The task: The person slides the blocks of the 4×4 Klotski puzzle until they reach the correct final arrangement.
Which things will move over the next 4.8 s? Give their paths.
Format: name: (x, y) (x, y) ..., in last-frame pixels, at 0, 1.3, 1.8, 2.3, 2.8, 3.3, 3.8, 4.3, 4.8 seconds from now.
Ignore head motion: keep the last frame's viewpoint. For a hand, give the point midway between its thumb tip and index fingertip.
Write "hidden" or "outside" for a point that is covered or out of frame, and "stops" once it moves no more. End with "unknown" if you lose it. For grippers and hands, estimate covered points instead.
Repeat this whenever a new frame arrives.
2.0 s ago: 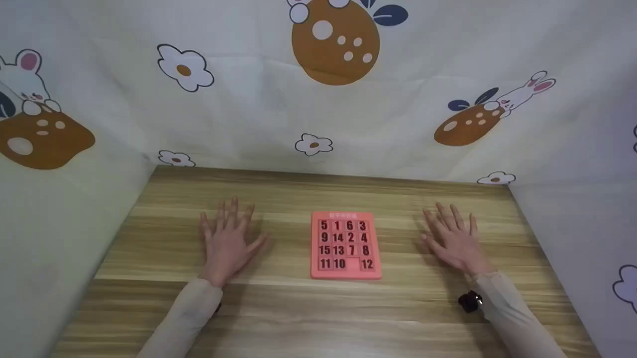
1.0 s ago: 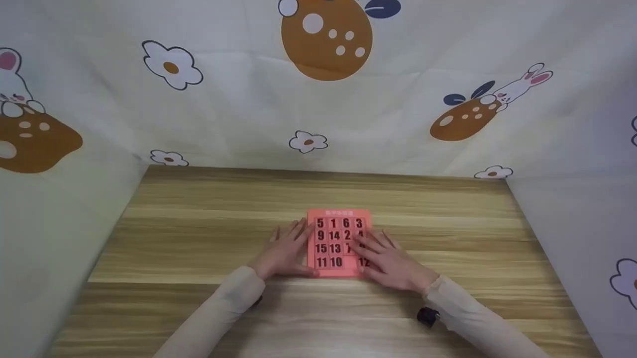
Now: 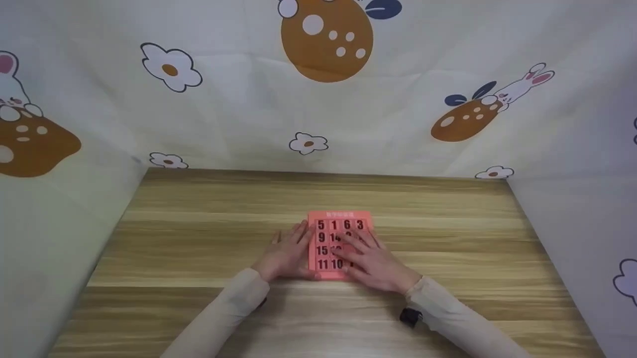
pink number 1 tile: (334, 226) (334, 226) (334, 226) (334, 226) (334, 226) (321, 225) stops
pink number 6 tile: (347, 225) (347, 225) (347, 225) (347, 225) (347, 225) (347, 225) (346, 225) (333, 225) (333, 225)
pink number 9 tile: (321, 238) (321, 238) (323, 238) (335, 237) stops
pink number 13 tile: (336, 251) hidden hidden hidden hidden hidden (349, 250) stops
right hand: (335, 262) (333, 254) (325, 249) (325, 237) (328, 241) (327, 236) (338, 246) (337, 239) (348, 239)

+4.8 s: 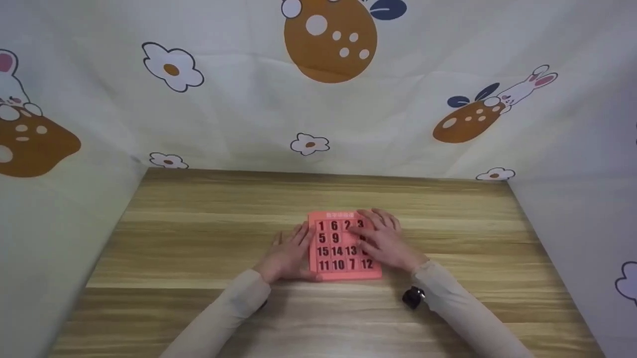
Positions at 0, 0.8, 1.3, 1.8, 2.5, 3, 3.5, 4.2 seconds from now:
pink number 6 tile: (334, 226) (334, 226) (335, 226) (336, 234) (335, 221) (336, 237) stops
pink number 9 tile: (335, 239) (335, 238) (349, 238) stops
right hand: (349, 240) (339, 249) (338, 236) (339, 244) (336, 233) (337, 246) (348, 239) (350, 234)

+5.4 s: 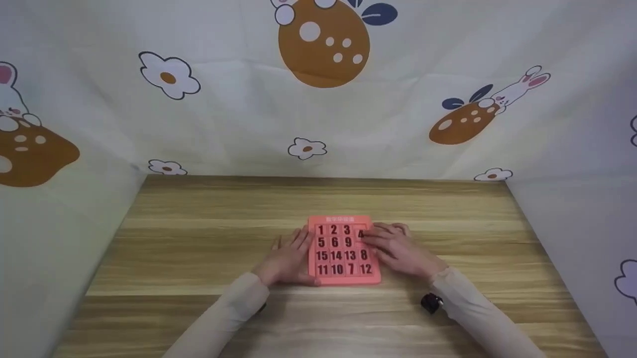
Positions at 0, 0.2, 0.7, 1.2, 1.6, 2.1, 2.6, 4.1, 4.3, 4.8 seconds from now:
pink number 7 tile: (351, 270) (351, 270) (351, 270) (351, 270) (351, 270) (351, 270) (351, 270) (351, 269) (351, 266) (350, 255)
pink number 9 tile: (348, 242) (348, 242) (348, 242) (348, 242) (348, 242) (349, 241) (362, 241) stops
right hand: (363, 248) (362, 243) (363, 245) (363, 255) (363, 270) (351, 260) (360, 260) (356, 281) (356, 278) (355, 268)

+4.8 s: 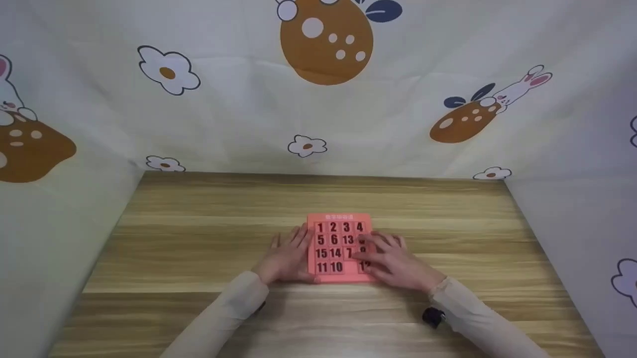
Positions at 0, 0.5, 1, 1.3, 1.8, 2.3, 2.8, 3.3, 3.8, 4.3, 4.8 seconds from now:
pink number 7 tile: (349, 253) (349, 253) (349, 253) (349, 253) (349, 253) (349, 253) (349, 253) (349, 253) (349, 251) (348, 239) (348, 239)
pink number 8 tile: (363, 252) (363, 252) (363, 253) (365, 263) stops
pink number 9 tile: (361, 240) (361, 240) (361, 240) (361, 240) (361, 239) (363, 252) stops
pink number 12 tile: (364, 266) (365, 266) (351, 267) stops
pink number 13 tile: (348, 240) (348, 240) (348, 240) (348, 240) (348, 240) (348, 240) (352, 239) (358, 239) stops
right hand: (355, 266) (368, 272) (359, 269) (365, 269) (362, 254) (364, 258) (359, 251) (348, 252) (353, 261) (361, 251) (368, 261)

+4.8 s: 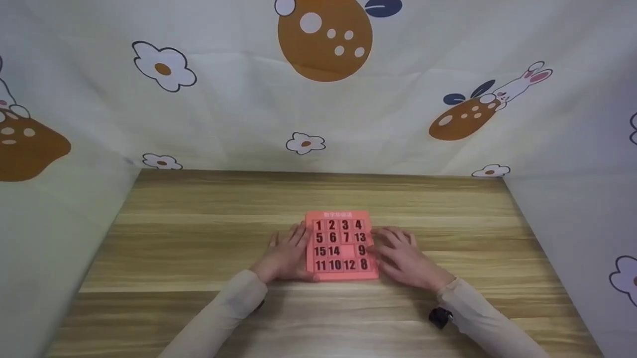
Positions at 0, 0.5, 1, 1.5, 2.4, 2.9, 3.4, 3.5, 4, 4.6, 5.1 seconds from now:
pink number 8 tile: (363, 265) (363, 263) (361, 250) stops
pink number 9 tile: (361, 251) (347, 251) (347, 251) (347, 251) (348, 250) (349, 264) stops
pink number 12 tile: (349, 265) (349, 265) (349, 265) (351, 265) (364, 265) stops
pink number 14 tile: (333, 252) (333, 252) (333, 252) (333, 252) (333, 252) (333, 252) (333, 252) (333, 252) (340, 251) (348, 251) (348, 251)
right hand: (367, 259) (362, 273) (365, 265) (353, 276) (353, 263) (356, 272) (350, 267) (345, 266) (338, 264) (326, 263) (318, 260)

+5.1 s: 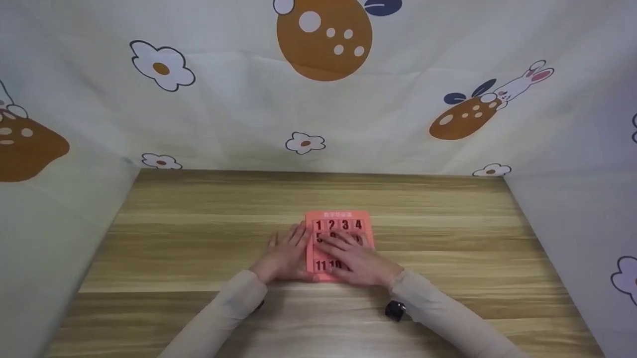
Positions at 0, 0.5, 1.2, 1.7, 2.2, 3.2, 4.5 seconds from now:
pink number 6 tile: (332, 237) (332, 238) (319, 238) stops
pink number 8 tile: (362, 250) (362, 250) (362, 250) (362, 250) (361, 251) (360, 237) (360, 237)
pink number 14 tile: (348, 251) (348, 251) (348, 251) (348, 251) (348, 251) (348, 251) (361, 251)
right hand: (317, 260) (328, 258) (344, 247) (355, 243) (357, 254) (352, 255) (343, 252)

